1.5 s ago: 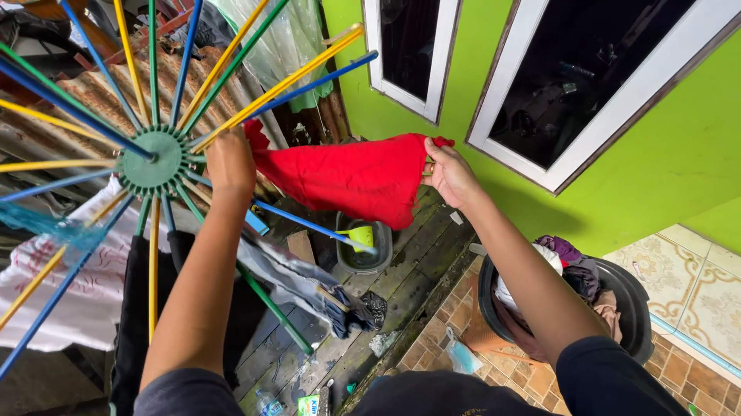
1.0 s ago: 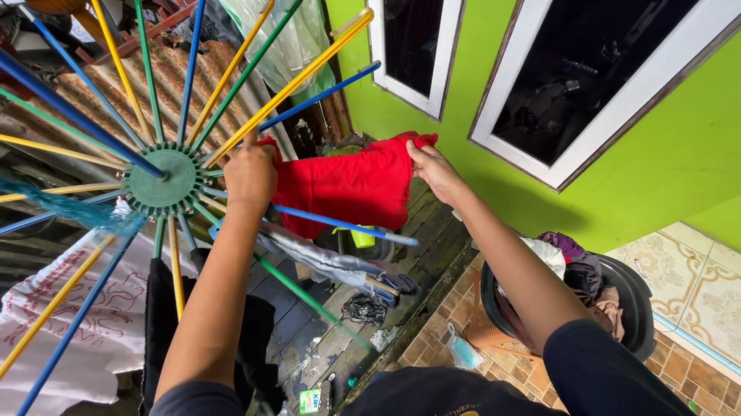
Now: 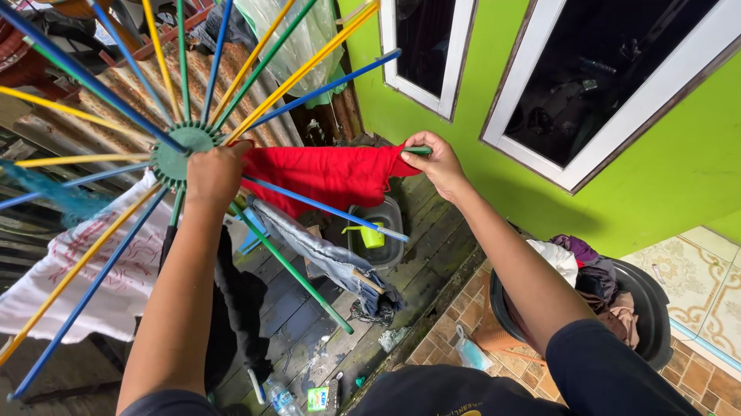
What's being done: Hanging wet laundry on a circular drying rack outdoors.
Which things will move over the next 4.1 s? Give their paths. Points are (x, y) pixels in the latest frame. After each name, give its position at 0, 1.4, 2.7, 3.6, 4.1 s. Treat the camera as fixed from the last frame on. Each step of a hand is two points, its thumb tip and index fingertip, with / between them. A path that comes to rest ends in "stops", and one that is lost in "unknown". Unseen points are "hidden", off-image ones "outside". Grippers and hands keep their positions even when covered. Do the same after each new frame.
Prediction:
red shirt: (324, 176) (377, 178) (424, 201) (478, 100) (478, 100)
circular drying rack with coloured spokes: (188, 154) (228, 127) (274, 163) hidden hidden
left hand: (242, 161)/(246, 145) (282, 158)/(272, 138) (357, 169)/(354, 158) (570, 302)/(574, 269) (553, 332)/(568, 292)
right hand: (404, 154)/(405, 147) (458, 172)/(464, 160) (518, 202)/(524, 190) (589, 357)/(623, 347) (543, 373)/(565, 352)

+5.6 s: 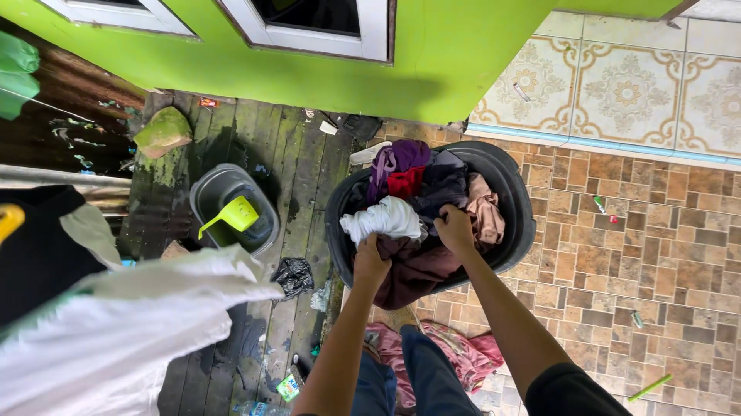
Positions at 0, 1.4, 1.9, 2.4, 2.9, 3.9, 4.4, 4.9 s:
dark purple-grey shirt: (441, 191) (360, 246) (335, 239) (298, 243) (303, 201) (258, 164) (267, 144) (272, 192)
left hand: (390, 262)/(375, 235) (213, 182)/(204, 188) (213, 218)/(203, 195) outside (31, 183)/(47, 191) (14, 130)/(52, 148) (82, 86)/(96, 102) (153, 204)/(160, 202)
right hand: (437, 219)/(441, 212) (479, 213)/(479, 163) (460, 203)/(443, 177) outside (483, 105)/(474, 84) (447, 43)/(439, 24) (420, 48)/(408, 24) (360, 51)/(347, 34)

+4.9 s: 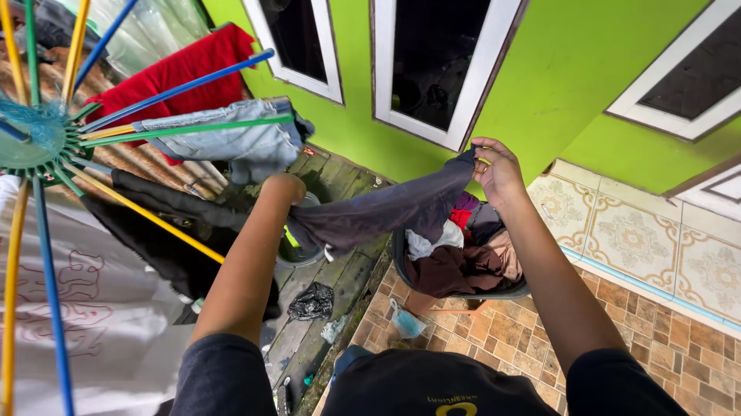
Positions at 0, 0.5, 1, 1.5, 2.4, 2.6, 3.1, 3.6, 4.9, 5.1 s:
dark purple-grey shirt: (388, 210) (405, 193) (348, 240) (378, 232) (355, 217) (346, 223) (295, 242) (236, 200) outside outside
circular drying rack with coloured spokes: (29, 139) (16, 147) (11, 113) outside outside outside outside outside (19, 154) (25, 148)
left hand: (292, 198)/(292, 199) (333, 144)/(324, 144) (243, 234)/(243, 234) (304, 208)/(297, 209) (244, 174)/(235, 171) (237, 201)/(227, 203) (179, 201)/(171, 201) outside outside outside
right hand: (480, 149)/(476, 140) (486, 140)/(482, 131) (436, 161)/(431, 152) (445, 154)/(442, 145) (440, 145)/(434, 133) (422, 136)/(417, 125) (301, 128)/(292, 114) (162, 159)/(175, 154) (53, 402)/(53, 389) outside

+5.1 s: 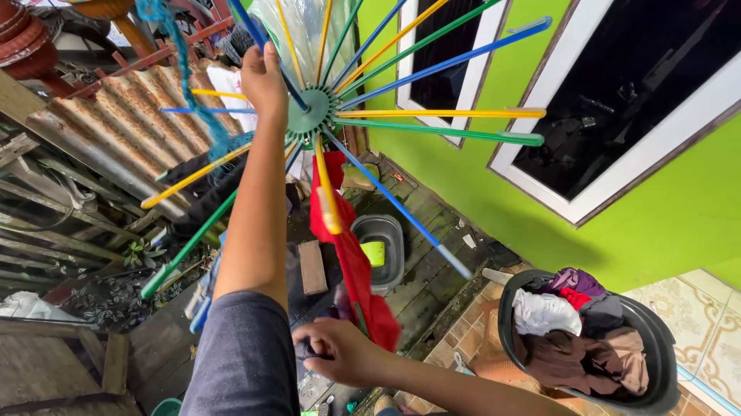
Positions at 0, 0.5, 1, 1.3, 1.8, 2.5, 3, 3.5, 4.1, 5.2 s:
dark purple-grey shirt: (324, 329) (421, 352) (564, 257) (595, 235) (590, 282) (642, 245) (595, 279) (621, 277) (611, 323) (603, 200)
circular drying rack with coloured spokes: (307, 111) (395, 100) (395, 100) (395, 100) (395, 100) (396, 149) (632, 270) stops
left hand: (270, 47)/(267, 52) (375, 192)/(371, 173) (461, 253)/(438, 235) (512, 261)/(508, 230) (470, 256)/(467, 295) (438, 307)/(436, 297) (472, 301)/(450, 286) (475, 227)/(473, 217) (552, 222)/(586, 228) (507, 78)/(506, 66)
right hand: (308, 364)/(300, 340) (426, 329)/(419, 324) (564, 208)/(564, 201) (621, 180)/(624, 173) (641, 186)/(646, 179) (693, 161)/(705, 153) outside outside outside outside

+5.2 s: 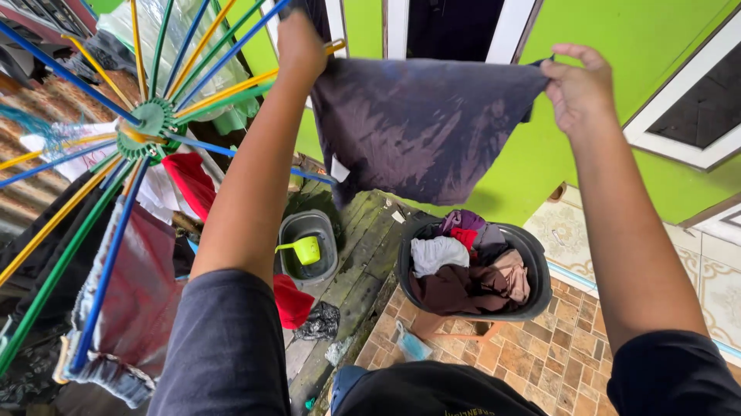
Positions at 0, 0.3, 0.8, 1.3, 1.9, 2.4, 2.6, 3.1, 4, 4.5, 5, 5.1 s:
dark purple-grey shirt: (417, 127) (393, 121) (321, 124) (292, 134) (328, 143) (313, 164) (301, 176) (294, 168) (342, 171) (347, 171) (341, 181) (337, 179)
circular drying rack with coloured spokes: (144, 127) (144, 127) (144, 127) (144, 127) (144, 127) (77, 64) (80, 79) (103, 112) (157, 99) (169, 101) (158, 94) (153, 96)
left hand: (312, 38)/(306, 28) (297, 76)/(280, 71) (189, 73)/(187, 70) (139, 86)/(142, 85) (243, 104)/(232, 92) (231, 105)/(234, 88) (306, 110)/(303, 88) (271, 122)/(263, 113) (240, 139)/(232, 109) (220, 113)/(218, 105) (242, 127)/(237, 112) (233, 132)/(229, 113)
right hand: (546, 63)/(557, 46) (505, 73)/(513, 57) (393, 26)/(401, 5) (329, 51)/(334, 33) (366, 100)/(363, 55) (336, 106)/(340, 72) (328, 107)/(330, 77) (312, 121)/(311, 102) (369, 125)/(373, 114) (381, 128)/(376, 118) (378, 131)/(380, 123) (381, 131)/(383, 120)

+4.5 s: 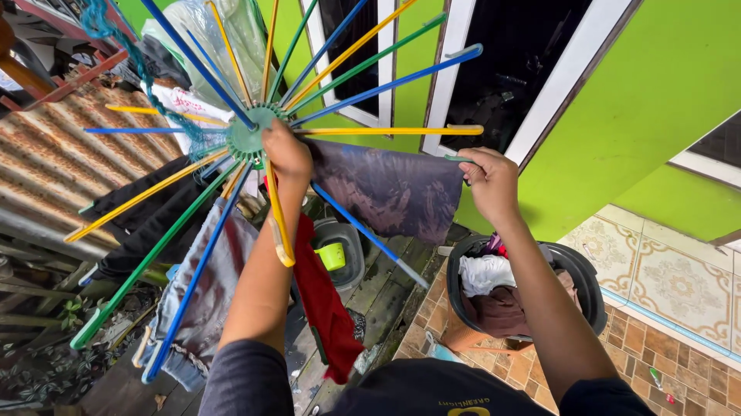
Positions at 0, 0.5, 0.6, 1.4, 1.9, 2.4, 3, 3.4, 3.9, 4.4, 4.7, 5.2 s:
dark purple-grey shirt: (388, 187) (383, 198) (379, 196) (323, 179) stops
small red garment: (501, 247) (501, 247) (501, 247) (501, 247) (501, 247) (501, 247) (528, 282) (561, 297) (668, 270) (632, 264) (586, 265) (586, 259)
circular drying rack with coloured spokes: (255, 131) (262, 132) (258, 134) (435, 184) stops
left hand: (285, 134)/(284, 127) (318, 156)/(315, 140) (306, 159)/(305, 140) (538, 292)/(546, 265) (518, 301)/(516, 270) (533, 346)/(540, 302) (498, 323)/(499, 302) (488, 311)/(489, 302) (526, 312)/(517, 276) (595, 262)/(603, 252) (611, 248)/(603, 237) (519, 210)/(503, 222)
right hand: (463, 164)/(459, 154) (463, 169)/(465, 160) (467, 169)/(470, 158) (521, 253)/(530, 226) (575, 330)/(575, 323) (541, 292)/(545, 283) (534, 297)/(535, 290) (569, 306)/(568, 297) (693, 288)/(697, 277) outside (631, 262)/(624, 244) (643, 230)/(636, 223)

